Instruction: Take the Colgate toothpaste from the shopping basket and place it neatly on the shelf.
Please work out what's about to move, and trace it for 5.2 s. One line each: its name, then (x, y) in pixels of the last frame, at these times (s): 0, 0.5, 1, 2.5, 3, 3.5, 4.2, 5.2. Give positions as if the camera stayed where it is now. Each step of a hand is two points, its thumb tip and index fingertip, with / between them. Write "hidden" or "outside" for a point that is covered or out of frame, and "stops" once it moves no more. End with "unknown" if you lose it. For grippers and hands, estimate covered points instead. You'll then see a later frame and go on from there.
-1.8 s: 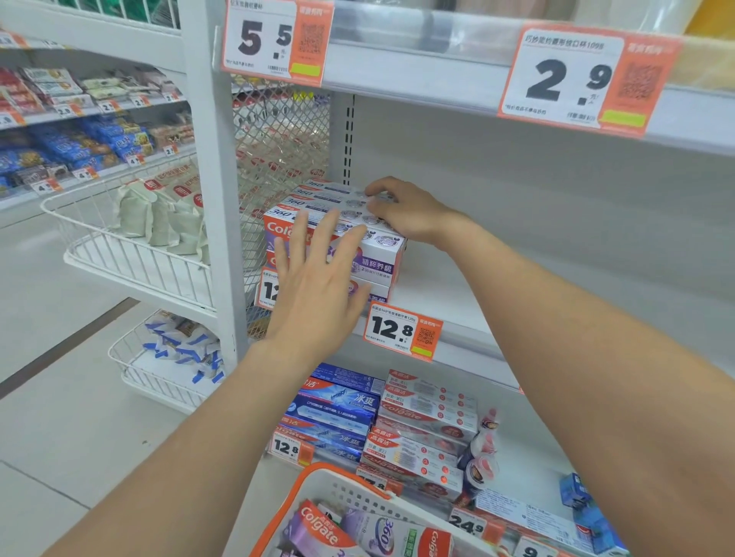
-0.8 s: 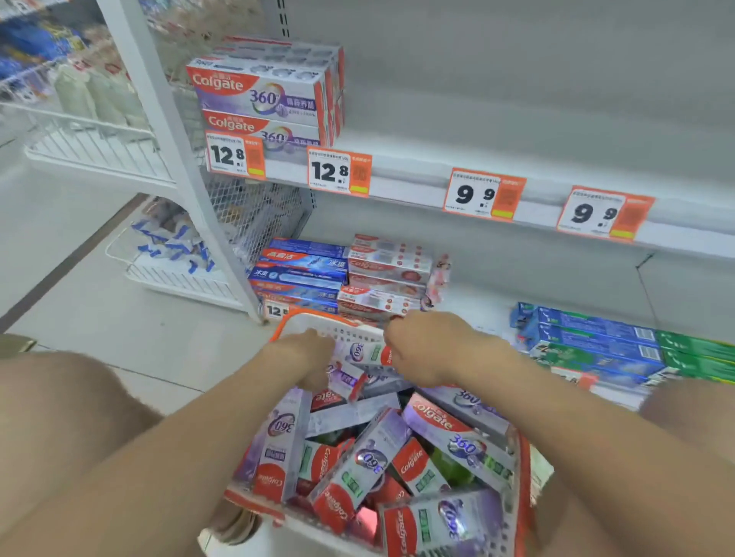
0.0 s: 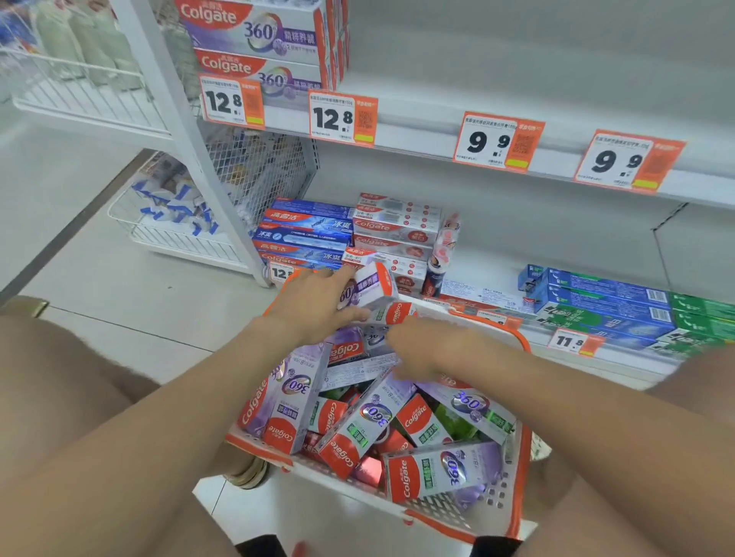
Colgate 360 box with purple label: (367, 289) (374, 325) (397, 304) (360, 139) (333, 8) outside outside outside
Colgate 360 box with purple label: (296, 397) (289, 408) (345, 333) (347, 182) (314, 28) outside outside outside
left hand: (369, 310)/(350, 279) (332, 364)/(326, 314) (344, 282)/(342, 286) (271, 151)/(282, 126) outside (259, 77)/outside (277, 104)/(266, 76) (305, 354)/(312, 327)
right hand: (400, 366)/(410, 356) (379, 298)/(386, 280) (401, 275)/(410, 257) (427, 155)/(409, 158) (385, 14)/outside outside outside (421, 277)/(403, 273)

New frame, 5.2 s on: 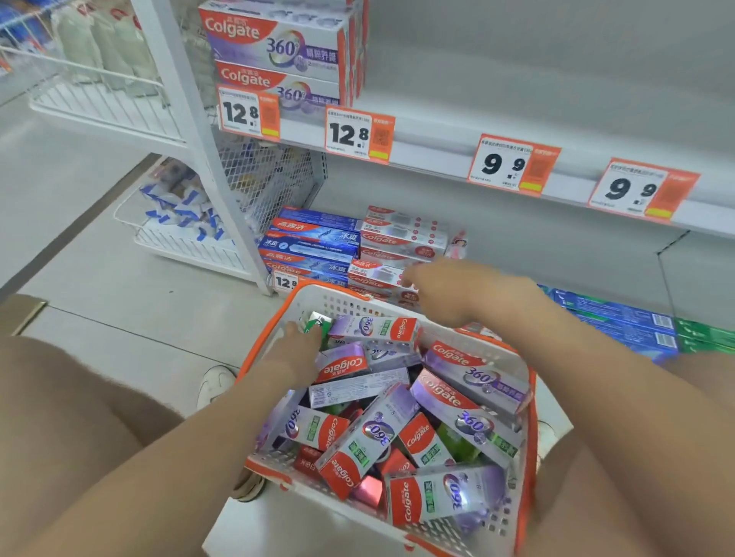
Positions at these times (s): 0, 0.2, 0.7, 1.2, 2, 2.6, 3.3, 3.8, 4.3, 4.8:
Colgate 360 box with purple label: (279, 416) (300, 379) (392, 350) (390, 332) (378, 245) (365, 120) outside outside stops
Colgate 360 box with purple label: (477, 377) (477, 377) (479, 377) (475, 345) (430, 260) (346, 149) outside outside outside outside
left hand: (307, 367)/(315, 340) (336, 327)/(335, 310) (393, 315)/(349, 325) (380, 285)/(361, 305) (393, 324)/(381, 294) (317, 83)/(285, 29) outside outside outside (230, 42)/(229, 53)
right hand: (431, 296)/(411, 290) (436, 286)/(419, 278) (486, 383)/(477, 351) (494, 375)/(514, 359) (431, 251)/(410, 269) (351, 171)/(378, 102) outside (319, 14)/outside (328, 29)/(326, 5) (320, 75)/(324, 38)

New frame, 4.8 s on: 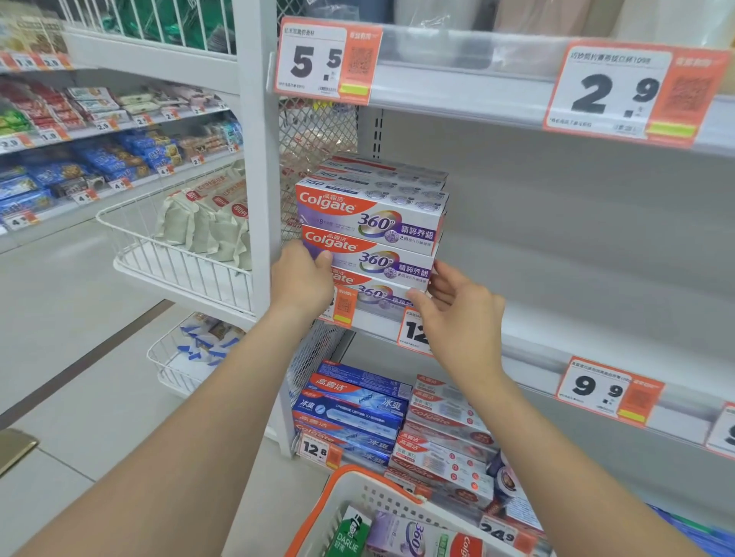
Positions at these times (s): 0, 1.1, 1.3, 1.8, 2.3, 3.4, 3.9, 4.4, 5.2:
Colgate 360 box with green label: outside outside outside outside outside outside outside outside (694, 393)
Colgate 360 box with green label: (425, 539) (425, 539) (425, 539) (425, 539) hidden hidden (426, 551) (488, 552) (524, 423)
left hand: (324, 248)/(319, 252) (313, 239)/(300, 211) (310, 232)/(305, 199) (311, 226)/(301, 201) (334, 239)/(304, 171) outside outside/(469, 555) outside/(513, 509) (516, 360)/(486, 373)
right hand: (411, 289)/(418, 259) (411, 251)/(430, 224) (414, 249)/(421, 224) (418, 251)/(427, 225) (405, 240)/(425, 192) outside outside outside (662, 405)/(680, 346)

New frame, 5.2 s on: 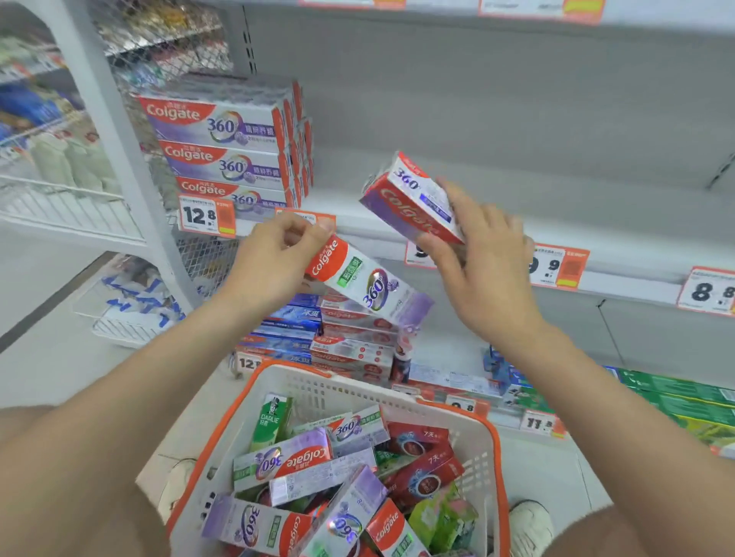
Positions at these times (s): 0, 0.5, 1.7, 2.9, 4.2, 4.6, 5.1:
Colgate 360 box with green label: (413, 204) (362, 206) (335, 191) (356, 185) (347, 183) stops
Colgate 360 box with green label: (367, 281) (333, 275) (385, 163) (353, 209) (356, 220) stops
Colgate 360 box with green label: outside outside outside outside outside outside (408, 527)
Colgate 360 box with green label: (345, 517) (345, 517) (345, 517) (345, 517) (345, 517) (343, 541) (351, 525)
left hand: (327, 219)/(320, 240) (303, 207)/(298, 234) (369, 245)/(359, 221) (328, 253)/(333, 192) (359, 476)/(345, 462) (340, 538)/(330, 524) (354, 514)/(340, 509)
right hand: (427, 231)/(441, 187) (381, 208)/(380, 191) (380, 209)/(388, 194) (402, 191)/(387, 184) (441, 494)/(443, 503) outside/(427, 546) (425, 539)/(436, 493)

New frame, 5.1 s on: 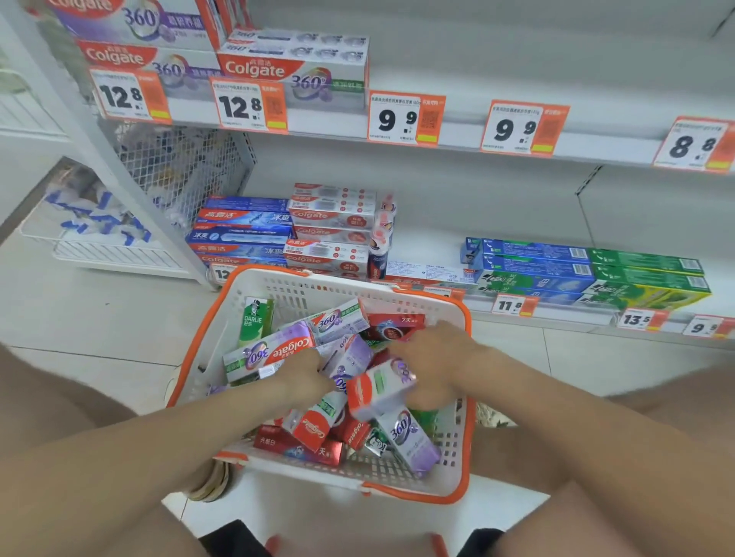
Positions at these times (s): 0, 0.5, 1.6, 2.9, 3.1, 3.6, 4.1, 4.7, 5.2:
Colgate 360 box with green label: (381, 388) (403, 239) outside (301, 35) stops
Colgate 360 box with green label: (330, 390) (305, 230) (253, 83) (294, 99) (295, 78) outside (307, 25) stops
left hand: (335, 386)/(322, 383) (296, 228)/(317, 236) (254, 140)/(237, 109) (280, 99)/(285, 90) (286, 77)/(302, 74) (271, 117)/(267, 49) (263, 116)/(259, 54) (269, 120)/(261, 56) (257, 101)/(248, 67)
right hand: (397, 396)/(408, 362) (396, 226)/(387, 251) outside outside (297, 90)/(301, 76) outside (317, 12)/(325, 26) (347, 17)/(360, 12) outside

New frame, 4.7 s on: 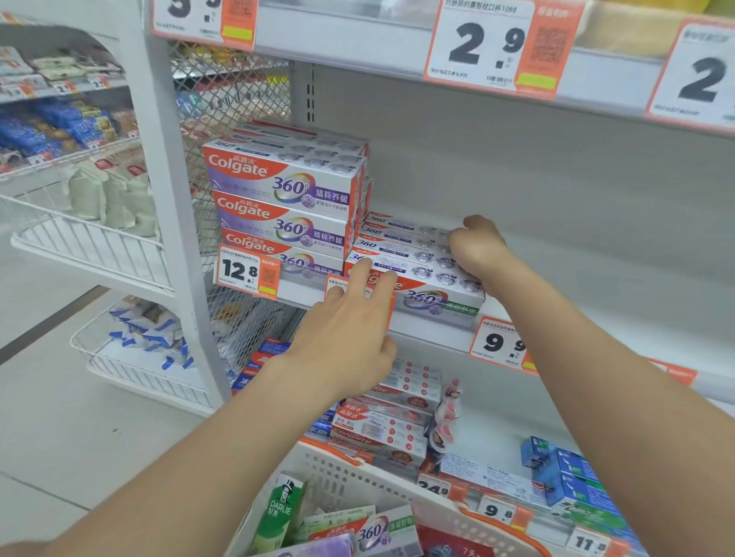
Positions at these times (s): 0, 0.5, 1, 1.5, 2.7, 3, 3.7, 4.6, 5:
Colgate 360 box with green label: hidden hidden hidden outside outside outside (609, 423) (430, 229) (440, 235)
Colgate 360 box with green label: outside outside outside outside outside outside (407, 409) (420, 342) (434, 323)
left hand: (384, 332)/(389, 273) (380, 316)/(374, 280) (378, 318)/(372, 297) (396, 420)/(386, 404) outside (395, 547)/outside (394, 373)/(383, 370) (392, 314)/(378, 303) (404, 314)/(393, 296)
right hand: (459, 239)/(464, 231) (372, 181)/(349, 131) (366, 175)/(350, 140) (434, 395)/(412, 387) outside (485, 529)/(510, 523) (624, 370)/(638, 344) (473, 242)/(466, 220) (455, 324)/(450, 299)

